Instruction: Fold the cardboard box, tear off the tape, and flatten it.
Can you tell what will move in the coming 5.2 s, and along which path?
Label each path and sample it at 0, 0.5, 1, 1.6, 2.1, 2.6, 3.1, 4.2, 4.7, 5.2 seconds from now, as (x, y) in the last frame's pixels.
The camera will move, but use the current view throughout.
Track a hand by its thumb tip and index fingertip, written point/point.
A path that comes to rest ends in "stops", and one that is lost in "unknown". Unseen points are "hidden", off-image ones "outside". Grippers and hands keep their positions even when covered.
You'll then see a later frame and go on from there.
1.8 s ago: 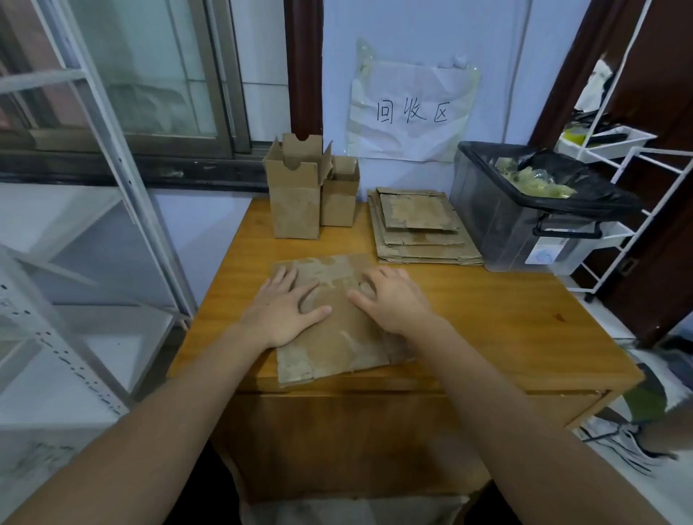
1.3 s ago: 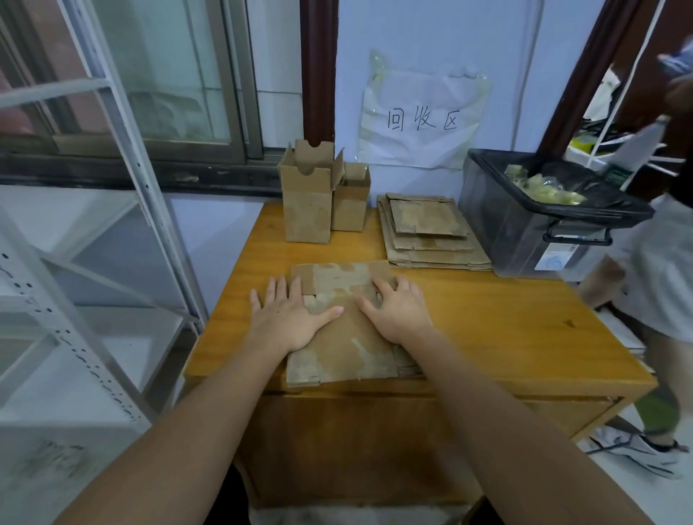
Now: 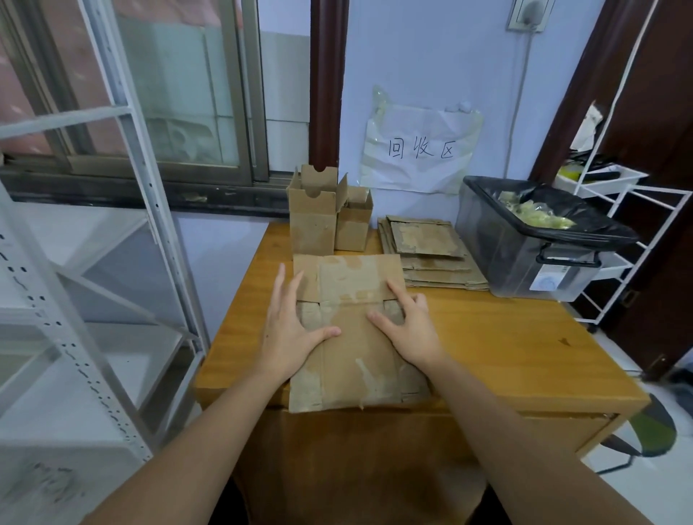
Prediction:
flattened cardboard box: (353, 330) (403, 262) (426, 232) (419, 248) (436, 237) stops
large cardboard box with notched flaps: (315, 213) (315, 213) (315, 213) (315, 213) (315, 213) (315, 213) (334, 253) (367, 278) stops
left hand: (343, 328)/(301, 270) (376, 271)/(362, 226) (419, 229)/(398, 204) (424, 248)/(409, 237) (331, 239)/(333, 241) (320, 238)/(302, 208) (342, 293)/(303, 254) (371, 291)/(345, 236) (364, 299)/(334, 252) (373, 359)/(340, 299)
right hand: (370, 310)/(390, 278) (424, 257)/(449, 226) (435, 232)/(453, 214) (427, 249)/(439, 237) (390, 239)/(391, 227) (315, 249)/(338, 203) (337, 297)/(367, 243) (377, 283)/(396, 242) (370, 302)/(399, 252) (378, 359)/(405, 298)

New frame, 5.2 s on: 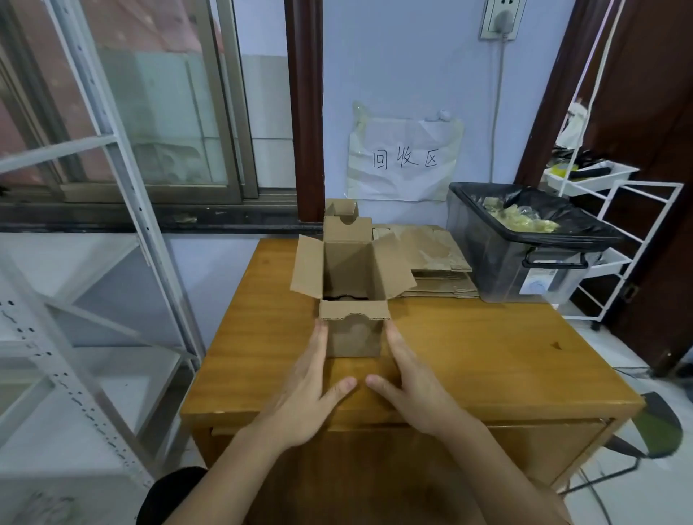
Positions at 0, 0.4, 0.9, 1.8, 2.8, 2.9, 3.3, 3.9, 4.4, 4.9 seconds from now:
large cardboard box with notched flaps: (353, 294) (353, 274) (351, 293) (338, 307) (343, 313) (343, 314) (327, 312) (305, 323) stops
strip of clear yellowish tape: hidden hidden (358, 232) (340, 254) (341, 281) (342, 282) (327, 288) (321, 291) (323, 293) (329, 292)
left hand: (357, 376)/(322, 317) (356, 346)/(336, 283) (351, 384)/(350, 274) (336, 320)/(317, 241) (348, 328)/(343, 303) (348, 326)/(343, 303) (348, 356)/(346, 312) (352, 347)/(346, 308) (352, 331)/(348, 307) (346, 310)/(343, 307)
right hand: (363, 375)/(388, 312) (379, 340)/(385, 276) (387, 264)/(405, 224) (358, 307)/(366, 243) (339, 353)/(349, 310) (339, 352)/(351, 308) (356, 339)/(359, 313) (349, 369)/(354, 295) (347, 372)/(355, 297) (348, 375)/(355, 297)

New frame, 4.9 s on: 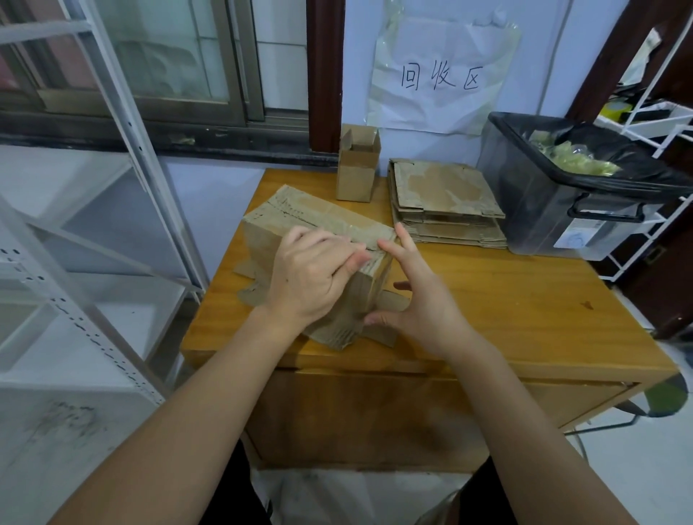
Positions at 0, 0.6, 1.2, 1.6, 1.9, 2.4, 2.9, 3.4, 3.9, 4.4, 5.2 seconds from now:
strip of clear yellowish tape: (346, 229) (352, 243) (355, 283) (363, 274) (373, 263) (369, 267) (355, 272) (351, 267) (358, 259) stops
left hand: (366, 252)/(361, 248) (373, 293)/(362, 254) (377, 300)/(366, 254) (369, 301)/(364, 252) (368, 297)/(362, 248) (372, 309)/(354, 246) (372, 309)/(350, 248) (362, 301)/(346, 245) (358, 306)/(344, 246) stops
right hand: (362, 322)/(376, 238) (361, 316)/(377, 238) (366, 276)/(365, 265) (375, 275)/(368, 263) (383, 268)/(379, 254) (368, 288)/(371, 269) (359, 267)/(365, 262) (346, 299)/(357, 257) (370, 267)/(361, 256) (365, 271)/(367, 268) (381, 264)/(376, 265)

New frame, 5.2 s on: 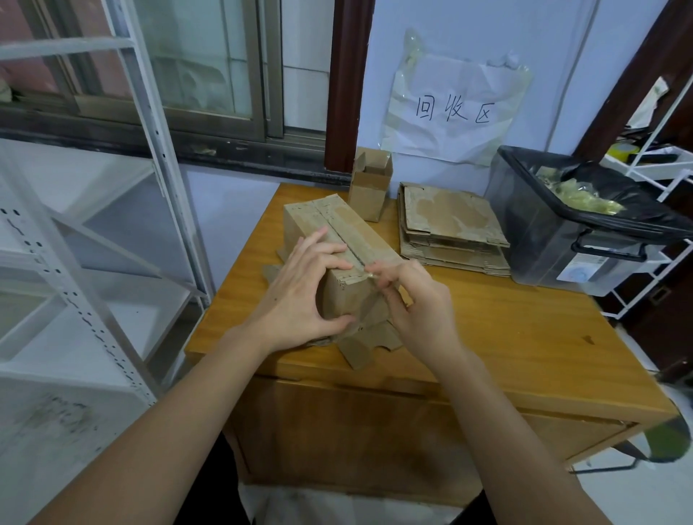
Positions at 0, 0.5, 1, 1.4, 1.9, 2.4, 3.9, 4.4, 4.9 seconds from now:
large cardboard box with notched flaps: (340, 271) (341, 271) (348, 277) (347, 278) (347, 277) (347, 278) (358, 269) (362, 273) (353, 289)
strip of clear yellowish tape: (368, 275) (374, 271) (372, 276) (373, 264) (371, 262) (377, 262) (359, 264) (345, 262) (308, 267)
left hand: (359, 317)/(348, 259) (357, 318)/(346, 260) (357, 317)/(341, 263) (354, 320)/(343, 262) (352, 319)/(341, 260) (351, 321)/(339, 261) (382, 318)/(323, 243) (368, 320)/(315, 236) (330, 335)/(296, 235)
right hand: (387, 283)/(382, 284) (386, 284)/(383, 267) (365, 292)/(377, 270) (379, 287)/(374, 266) (373, 277)/(375, 274) (383, 283)/(380, 280) (373, 282)/(374, 263) (362, 282)/(359, 265) (322, 302)/(333, 279)

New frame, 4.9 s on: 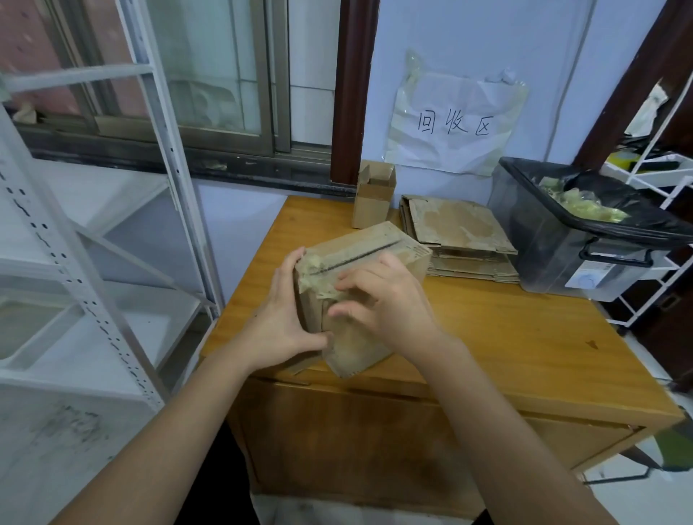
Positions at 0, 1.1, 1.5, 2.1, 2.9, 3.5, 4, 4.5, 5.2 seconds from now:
large cardboard box with notched flaps: (360, 294) (416, 318) stops
strip of clear yellowish tape: (317, 274) (357, 280) (361, 272) (357, 271) (371, 272) (370, 263) (382, 278) (397, 280) (394, 287)
left hand: (338, 339)/(305, 244) (390, 333)/(365, 249) (395, 335)/(363, 248) stops
right hand: (331, 307)/(340, 285) (381, 288)/(376, 278) (383, 274)/(375, 263) (374, 295)/(370, 273) (399, 274)/(379, 265) (386, 275)/(372, 267) (401, 289)/(378, 280) (393, 293)/(374, 264) (385, 296)/(373, 277)

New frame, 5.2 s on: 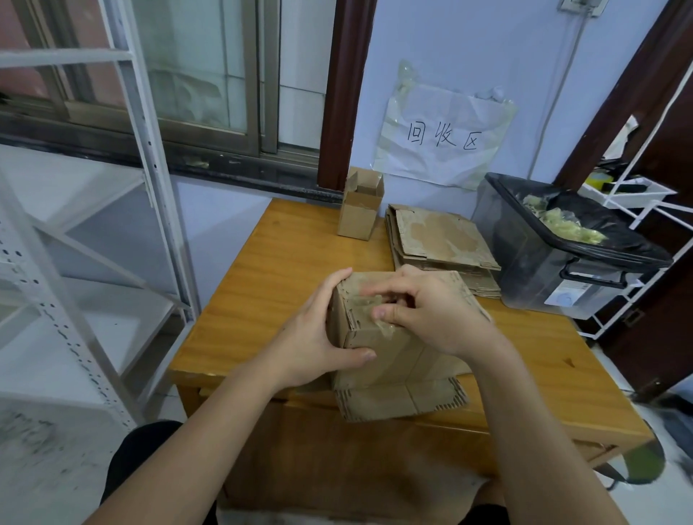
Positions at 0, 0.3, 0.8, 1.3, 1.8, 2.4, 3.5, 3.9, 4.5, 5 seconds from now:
large cardboard box with notched flaps: (404, 339) (404, 339) (401, 338) (390, 340) (389, 339) (393, 336) (393, 337) (390, 336) (365, 326) (353, 324)
strip of clear yellowish tape: (380, 303) (369, 308) (398, 295) (389, 296) (435, 289) (421, 297) (458, 294) (462, 301) (474, 300) (433, 315)
left hand: (381, 357)/(353, 265) (380, 357)/(354, 265) (387, 348)/(360, 256) (419, 322)/(381, 266) (415, 325)/(383, 270) (456, 349)/(416, 274) (445, 340)/(414, 273) (483, 354)/(445, 275) (450, 336)/(422, 260) (421, 348)/(419, 269)
right hand: (371, 312)/(359, 292) (365, 298)/(371, 299) (397, 293)/(390, 269) (396, 296)/(384, 279) (425, 300)/(431, 283) (430, 297)/(426, 272) (472, 296)/(477, 264) (451, 304)/(469, 300) (463, 309)/(471, 281) (428, 328)/(435, 307)

